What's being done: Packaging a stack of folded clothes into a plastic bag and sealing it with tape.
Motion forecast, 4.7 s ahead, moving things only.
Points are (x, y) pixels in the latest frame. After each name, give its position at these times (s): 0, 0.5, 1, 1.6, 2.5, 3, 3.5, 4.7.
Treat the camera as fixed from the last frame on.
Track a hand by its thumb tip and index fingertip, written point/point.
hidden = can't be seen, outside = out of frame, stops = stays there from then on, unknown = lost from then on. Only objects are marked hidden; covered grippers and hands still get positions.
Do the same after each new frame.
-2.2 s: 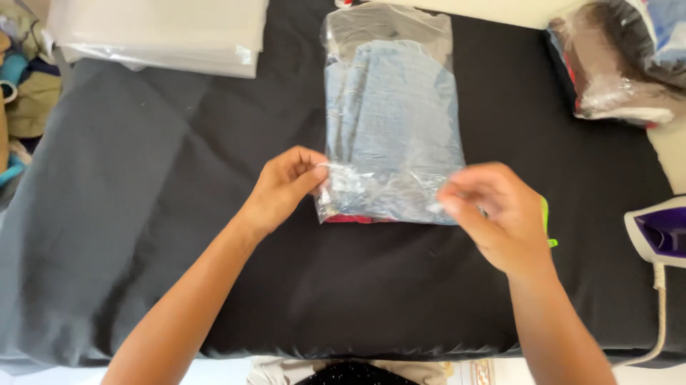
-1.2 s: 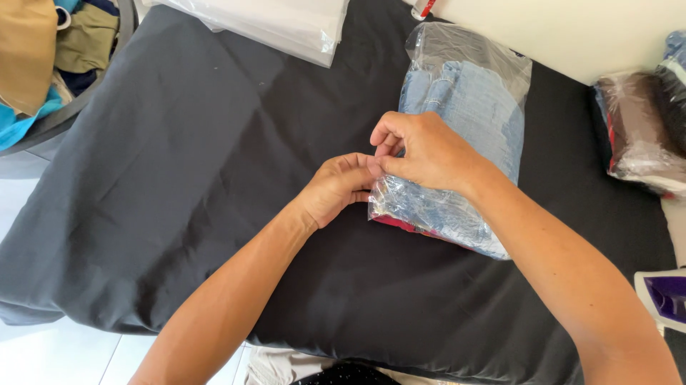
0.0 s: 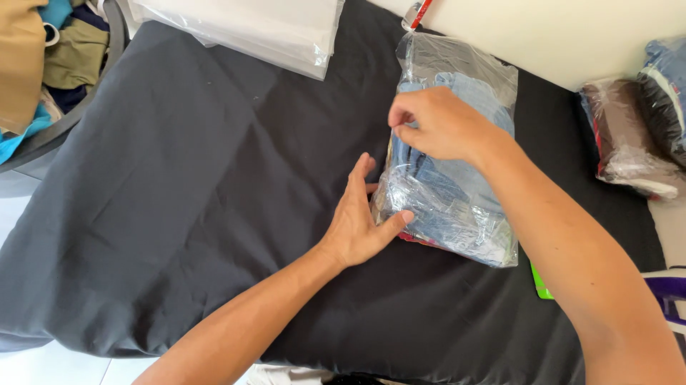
clear plastic bag of folded clothes: (452, 160) (491, 156) (549, 196) (480, 210) (513, 184) (547, 196) stops
left hand: (409, 216)/(365, 156) (413, 202)/(397, 155) (313, 123)/(300, 89) (393, 219)/(361, 221) (393, 229)/(365, 240) (404, 282)/(383, 269) (596, 318)/(592, 260) (585, 292)/(581, 238)
right hand: (399, 136)/(398, 129) (547, 144)/(547, 139) (452, 301)/(437, 283) (511, 215)/(510, 189) (483, 270)/(500, 257) (539, 348)/(534, 327) (594, 260)/(587, 262) (590, 308)/(586, 314)

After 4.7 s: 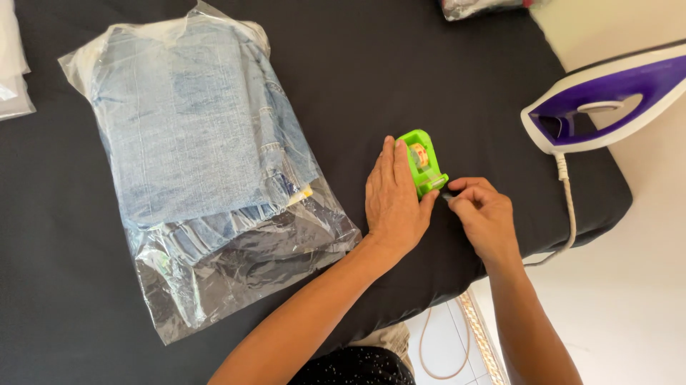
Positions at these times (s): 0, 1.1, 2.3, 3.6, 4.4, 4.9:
clear plastic bag of folded clothes: (204, 160) (204, 160) (181, 167) (177, 163) (155, 164) (165, 157)
strip of clear tape: (446, 195) (443, 215) (275, 279) (261, 257) (232, 239) (213, 212)
left hand: (432, 192)/(397, 140) (432, 230)/(427, 229) (248, 280)/(240, 277) (232, 239)/(130, 194) (220, 253)/(139, 195) (214, 252)/(141, 198)
right hand: (455, 199)/(454, 207) (462, 206)/(477, 187) (296, 346)/(320, 309) (268, 253)/(289, 265) (246, 242)/(254, 246) (219, 195)/(226, 187)

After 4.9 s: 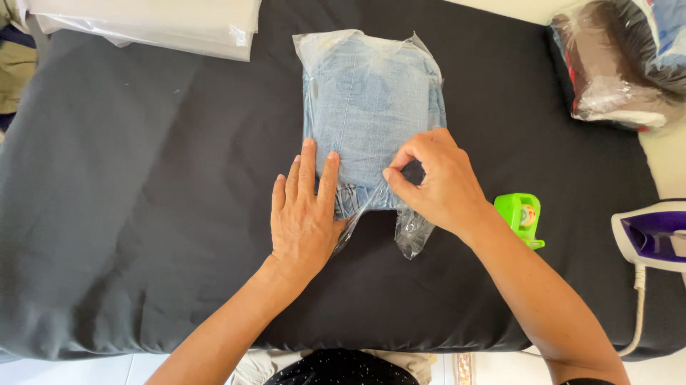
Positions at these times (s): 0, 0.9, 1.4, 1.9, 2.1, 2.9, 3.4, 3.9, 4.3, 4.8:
clear plastic bag of folded clothes: (370, 128) (381, 124) (398, 127) stops
strip of clear tape: (382, 182) (401, 167) hidden hidden hidden hidden hidden hidden hidden hidden
strip of clear tape: hidden hidden hidden hidden hidden (567, 234) (511, 281) (468, 253) (467, 263) (448, 254)
left hand: (348, 216)/(332, 153) (329, 220)/(313, 157) (405, 237)/(395, 203) (502, 256)/(498, 197) (519, 243)/(515, 180) (576, 266)/(550, 198) (520, 282)/(510, 261) (459, 264)/(458, 261) (416, 285)/(416, 265) (426, 212)/(420, 210)
right hand: (389, 171)/(404, 166) (405, 169)/(419, 159) (604, 329)/(559, 312) (540, 212)/(543, 214) (532, 217)/(527, 223) (582, 254)/(562, 244) (581, 277)/(540, 253) (499, 261)/(482, 239) (485, 267)/(506, 256) (454, 258)/(483, 249)

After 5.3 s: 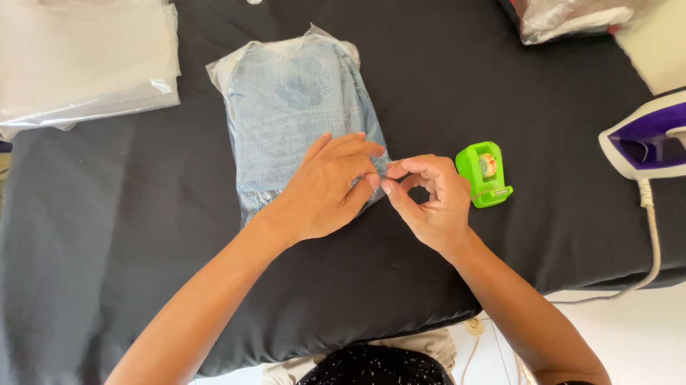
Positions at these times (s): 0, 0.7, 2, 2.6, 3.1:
clear plastic bag of folded clothes: (300, 134) (298, 133) (291, 135) (296, 134) (314, 127)
strip of clear tape: (382, 179) (391, 149) (383, 143) (363, 134) hidden
left hand: (370, 185)/(371, 183) (372, 188)/(367, 135) (373, 156)/(369, 156) (387, 184)/(334, 99) (420, 219)/(399, 158)
right hand: (387, 183)/(406, 164) (404, 142)/(420, 125) (394, 139)/(406, 114) (363, 122)/(377, 106) (500, 125)/(503, 124)

